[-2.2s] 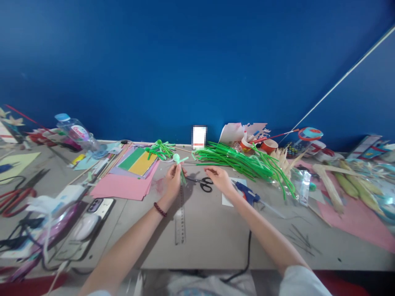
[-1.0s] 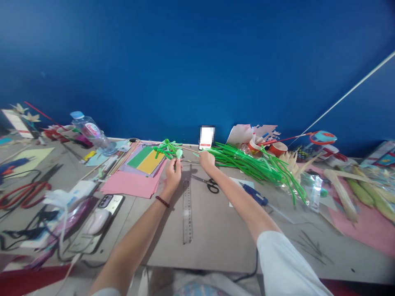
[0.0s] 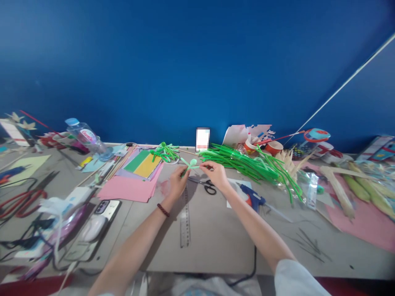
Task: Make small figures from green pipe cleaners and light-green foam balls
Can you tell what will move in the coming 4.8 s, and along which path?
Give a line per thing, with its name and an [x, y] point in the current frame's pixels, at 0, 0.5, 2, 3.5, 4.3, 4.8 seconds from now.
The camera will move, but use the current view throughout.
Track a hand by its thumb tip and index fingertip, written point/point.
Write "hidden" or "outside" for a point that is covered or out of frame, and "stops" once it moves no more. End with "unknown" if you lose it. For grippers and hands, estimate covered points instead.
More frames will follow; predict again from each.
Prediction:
right hand: [202, 167]/[200, 167] [201, 169]/[200, 169] [200, 169]/[199, 169] [201, 167]/[200, 169] [198, 171]/[198, 173] [195, 174]/[192, 173]

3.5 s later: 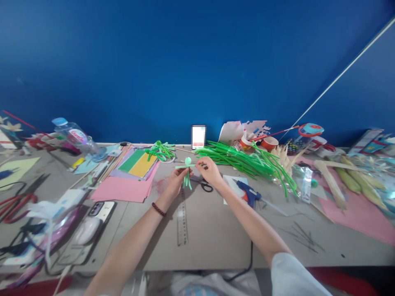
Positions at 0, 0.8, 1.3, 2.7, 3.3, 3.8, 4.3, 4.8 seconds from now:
right hand: [197, 165]/[196, 167] [194, 169]/[194, 171] [191, 172]/[188, 171] [200, 164]/[200, 166] [200, 165]/[200, 167] stops

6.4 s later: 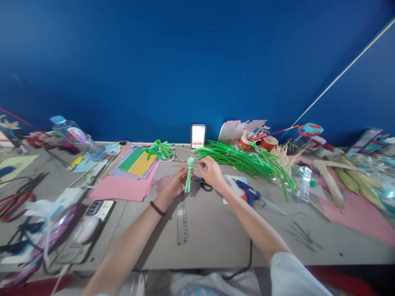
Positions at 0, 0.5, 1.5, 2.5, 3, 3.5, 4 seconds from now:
light-green pipe cleaner figure with foam ball head: [189, 172] [190, 174] [196, 177] [193, 172] [188, 171] stops
left hand: [188, 169]/[188, 169] [191, 169]/[188, 174] [197, 174]/[195, 181] [195, 173]/[195, 176] [187, 167]/[187, 172] [188, 169]/[187, 173] [190, 170]/[187, 173]
right hand: [199, 165]/[199, 168] [200, 165]/[198, 167] [198, 166]/[198, 168] [196, 168]/[193, 172] [190, 172]/[187, 173] [190, 177]/[184, 176] [197, 169]/[192, 165]

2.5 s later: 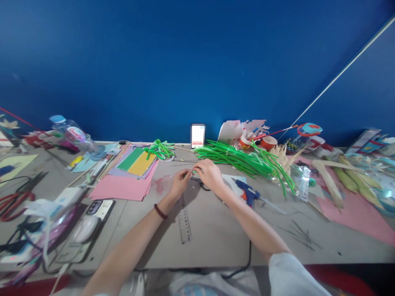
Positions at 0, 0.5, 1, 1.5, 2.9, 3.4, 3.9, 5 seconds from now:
left hand: [194, 173]/[194, 175] [187, 167]/[187, 172] [188, 168]/[187, 172] [189, 169]/[187, 173] [189, 167]/[188, 172] [185, 167]/[186, 172] [188, 168]/[188, 168] [190, 170]/[190, 170]
right hand: [196, 168]/[193, 171] [190, 171]/[187, 173] [190, 176]/[183, 176] [196, 169]/[191, 165] [191, 170]/[191, 174] [189, 175]/[186, 174] [193, 170]/[189, 168] [194, 170]/[191, 170]

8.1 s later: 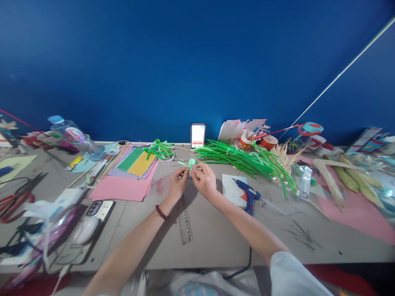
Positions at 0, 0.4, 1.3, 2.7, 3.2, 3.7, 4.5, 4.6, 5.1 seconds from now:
right hand: [193, 171]/[190, 172] [197, 167]/[194, 167] [194, 171]/[194, 173] [196, 168]/[195, 170] [197, 169]/[201, 172] [196, 167]/[198, 170] [195, 168]/[196, 171] [195, 168]/[196, 170] [195, 167]/[193, 164]

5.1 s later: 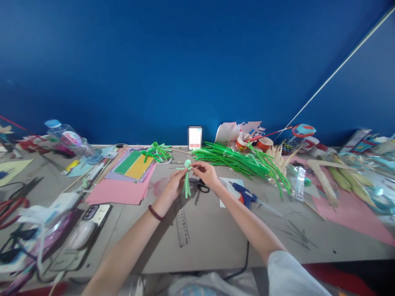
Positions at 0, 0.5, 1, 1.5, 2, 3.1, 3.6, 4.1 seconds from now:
light-green pipe cleaner figure with foam ball head: [187, 173] [194, 168] [194, 166] [193, 166] [191, 168] [193, 168] stops
left hand: [188, 169]/[188, 173] [194, 165]/[193, 169] [196, 165]/[194, 166] [193, 164]/[192, 165] [192, 163]/[192, 166] [195, 165]/[195, 168] stops
right hand: [192, 169]/[190, 167] [198, 164]/[196, 164] stops

